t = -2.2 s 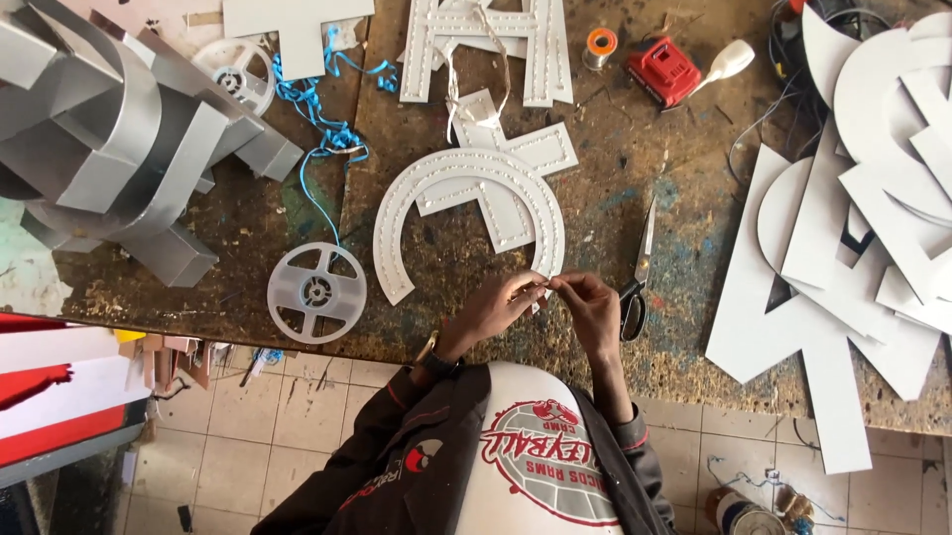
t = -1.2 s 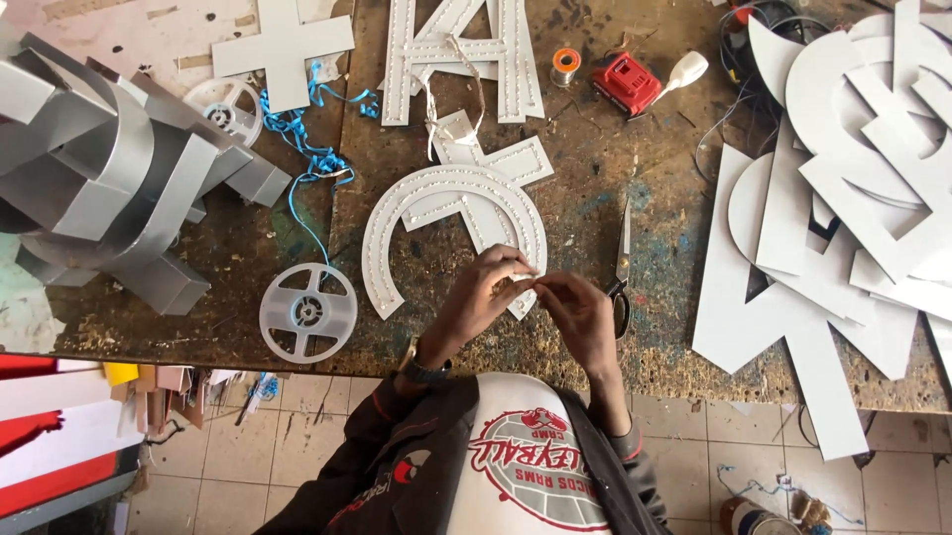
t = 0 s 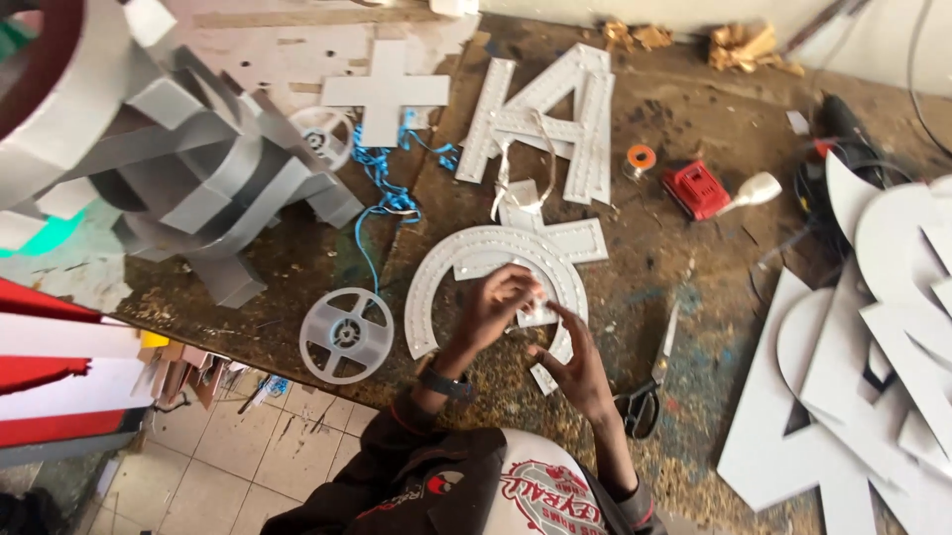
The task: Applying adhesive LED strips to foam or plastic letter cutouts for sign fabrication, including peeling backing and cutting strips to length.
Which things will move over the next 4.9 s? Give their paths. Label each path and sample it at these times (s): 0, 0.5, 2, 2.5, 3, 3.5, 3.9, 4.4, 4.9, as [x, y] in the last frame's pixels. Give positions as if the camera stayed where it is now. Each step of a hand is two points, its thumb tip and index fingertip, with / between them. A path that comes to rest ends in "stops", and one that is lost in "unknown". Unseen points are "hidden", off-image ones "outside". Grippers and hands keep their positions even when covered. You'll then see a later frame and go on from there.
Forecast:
short white backing paper strip: [535, 302] [496, 263] [551, 167] [550, 205] hidden hidden hidden hidden hidden
long crumpled backing paper strips: [521, 166] [521, 166] [521, 177] [546, 170] [685, 178] [669, 105] [707, 36] [698, 107] [692, 103]
left hand: [533, 293]/[535, 280] [466, 221]/[464, 216] [549, 106]/[546, 106] [558, 141]/[550, 132] [707, 169]/[702, 147] [662, 48]/[640, 37] [647, 40]/[647, 34] [656, 104]/[655, 97] [656, 114]/[653, 113]
right hand: [525, 345]/[549, 301] [535, 310]/[519, 321] [565, 190]/[558, 204] [554, 225]/[556, 226] [641, 201]/[652, 195] [687, 165]/[683, 161] [766, 42]/[768, 32] [637, 196]/[653, 189] [779, 342]/[787, 337]

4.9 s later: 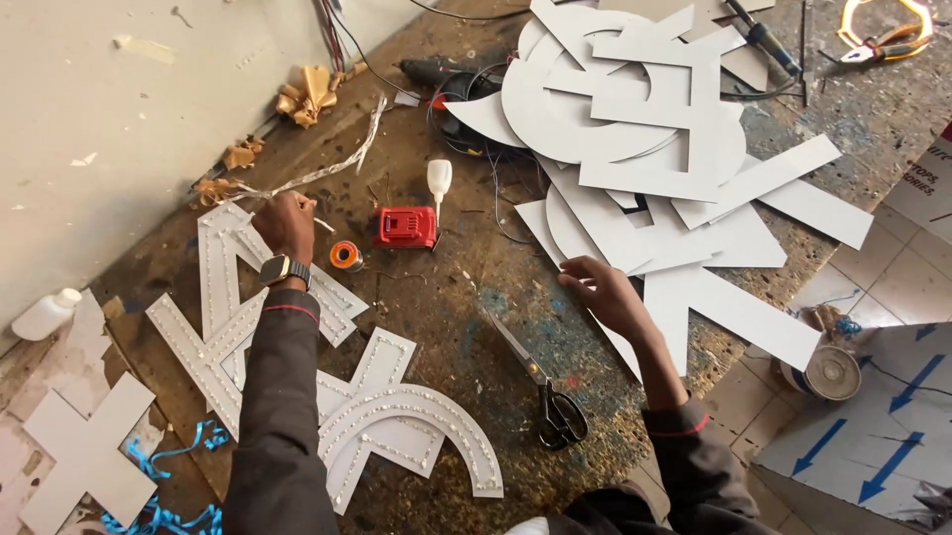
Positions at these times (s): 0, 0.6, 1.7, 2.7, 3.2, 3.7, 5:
white letter C with LED strips: [405, 401] [405, 401] [405, 401] [184, 439] [115, 413] stops
white cross cutout with LED strips: [364, 421] [364, 421] [364, 421] [364, 421] [364, 421] [371, 406] [199, 304]
white adhesive LED strip: [379, 372] [379, 372] [379, 372] [379, 372] [379, 372] [375, 398] [199, 304]
left hand: [313, 205]/[309, 208] [438, 357]/[437, 378] [453, 450]/[453, 451] [232, 387]/[195, 405] [245, 345]/[213, 359] [388, 451]/[329, 443] [410, 396]/[405, 386]
right hand: [559, 282]/[561, 265] [619, 260]/[622, 254] [657, 203]/[708, 173] [670, 200]/[715, 174] [670, 195]/[714, 171] [667, 194]/[712, 172] [662, 202]/[706, 180]

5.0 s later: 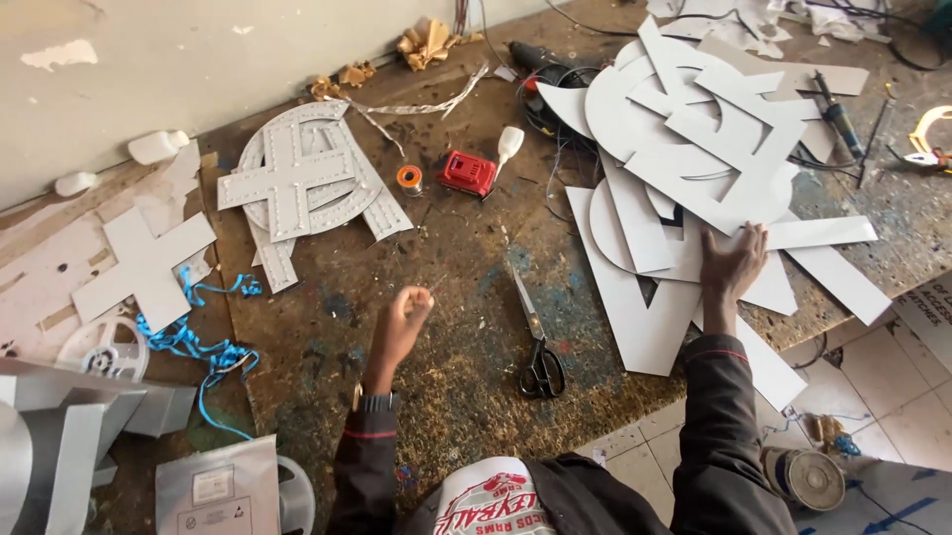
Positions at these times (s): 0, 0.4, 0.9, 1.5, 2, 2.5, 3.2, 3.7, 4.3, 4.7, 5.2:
white letter E cutout: [721, 149] [723, 151] [722, 150] [597, 266] [529, 289] [424, 336] [406, 328] [407, 324] [408, 322] [407, 323] [397, 336]
left hand: [431, 302]/[428, 297] [558, 378]/[555, 367] [522, 397]/[520, 387] [551, 385]/[529, 324] [455, 330]/[466, 329] [320, 360]/[343, 352] [374, 369]/[370, 360] [382, 360]/[365, 368] [376, 356]/[358, 361] [376, 356]/[358, 361] [306, 226]/[278, 236]
right hand: [702, 226]/[748, 219] [702, 227]/[754, 221] [700, 228]/[719, 206] [546, 307]/[557, 314] [510, 349]/[537, 312] [513, 361]/[518, 343] [483, 372]/[485, 372] [466, 380]/[468, 377] [466, 379]/[475, 381] [467, 378]/[475, 382] [463, 402]/[468, 420]

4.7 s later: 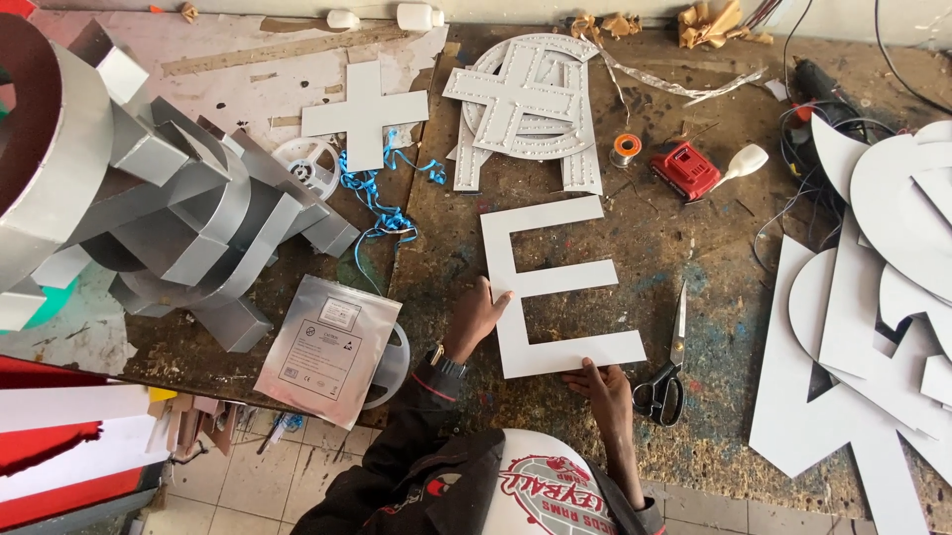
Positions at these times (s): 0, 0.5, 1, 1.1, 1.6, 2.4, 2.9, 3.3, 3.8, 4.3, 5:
white cross cutout with LED strips: [509, 95] [506, 92] [505, 99] [502, 104] [501, 151] [559, 215] [616, 279] [586, 299] [583, 303] stops
white letter E cutout: [556, 279] [548, 286] [552, 289] [554, 289] [523, 292] stops
white adhesive LED strip: [509, 95] [506, 92] [505, 99] [502, 104] [501, 151] [559, 215] [616, 279] [586, 299] [583, 303] stops
left hand: [509, 293]/[487, 287] [510, 148]/[481, 145] [509, 145]/[468, 135] [506, 149]/[464, 139] [483, 212]/[480, 206] [530, 302]/[531, 283] [507, 286]/[501, 270] [510, 295]/[511, 284] [510, 298]/[507, 300] [507, 300]/[508, 294] [503, 285]/[500, 288]
right hand: [588, 359]/[587, 365] [572, 376]/[565, 394] [567, 377]/[565, 390] [568, 378]/[565, 389] [563, 385]/[563, 399] [582, 325]/[575, 320] [598, 355]/[602, 344] [587, 370]/[586, 355] stops

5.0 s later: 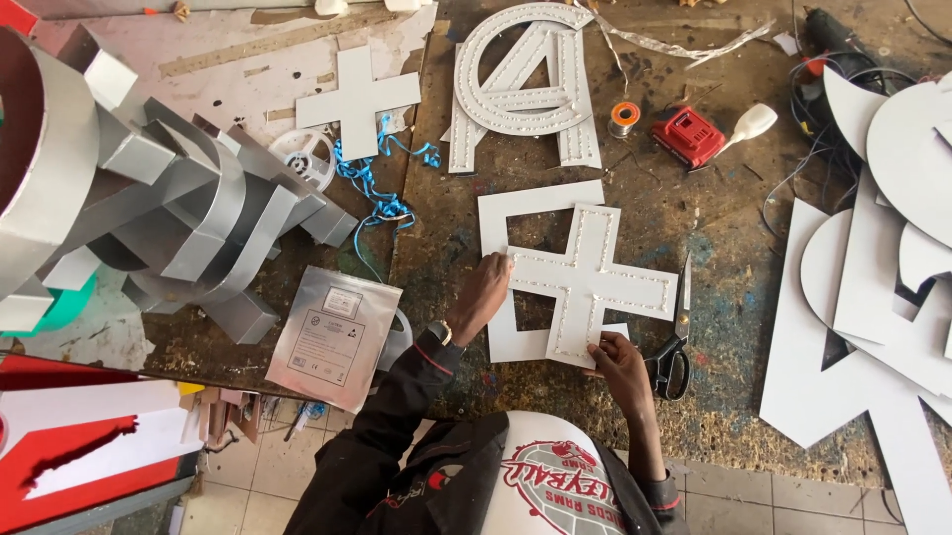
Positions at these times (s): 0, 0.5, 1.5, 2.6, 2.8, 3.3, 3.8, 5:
white adhesive LED strip: [586, 284] [578, 287] [561, 265] [600, 270] [596, 271] [618, 230] [672, 295] [689, 333]
left hand: [507, 269]/[504, 272] [498, 266]/[500, 268] [510, 287]/[508, 263] [543, 285]/[536, 255] [577, 279]/[568, 248] [575, 282]/[566, 246] [575, 281]/[568, 248] [582, 284]/[584, 258]
right hand: [591, 347]/[592, 334] [581, 334]/[593, 334] [522, 266]/[525, 266] [643, 277]/[637, 279] [624, 270]/[623, 273] [665, 231]/[665, 236] [746, 330]/[752, 339] [804, 392]/[806, 345]

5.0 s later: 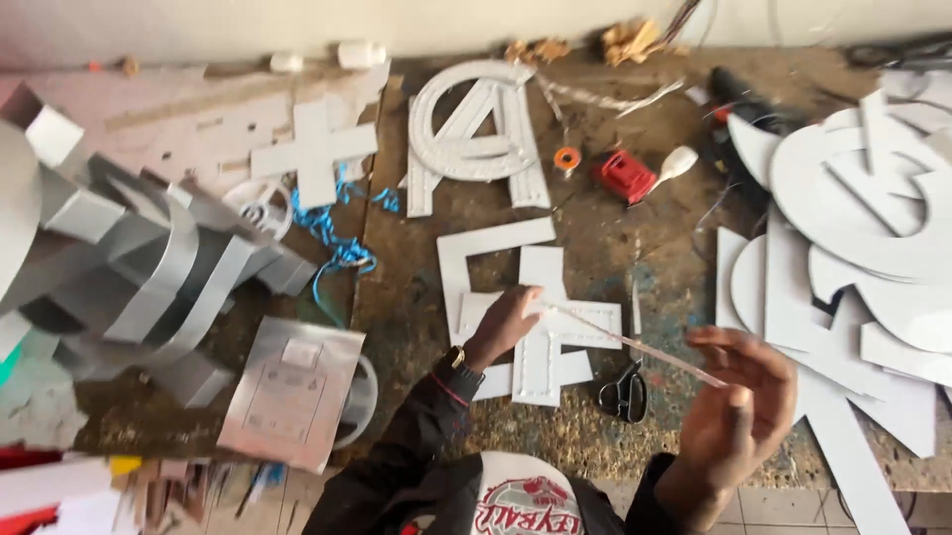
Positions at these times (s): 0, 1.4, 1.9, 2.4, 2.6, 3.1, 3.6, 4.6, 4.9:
white cross cutout with LED strips: [540, 322] [545, 332] [495, 300] [495, 299] [492, 297] stops
white adhesive LED strip: [640, 346] hidden hidden [606, 361] [573, 373] [522, 315] [537, 297] [569, 392] [554, 422]
left hand: [542, 314]/[542, 289] [583, 329]/[583, 282] [526, 263]/[493, 241] [529, 261]/[494, 234] [513, 265]/[512, 261] [515, 265]/[516, 259] [507, 264]/[517, 266] [508, 283]/[517, 290] [508, 281]/[523, 286]

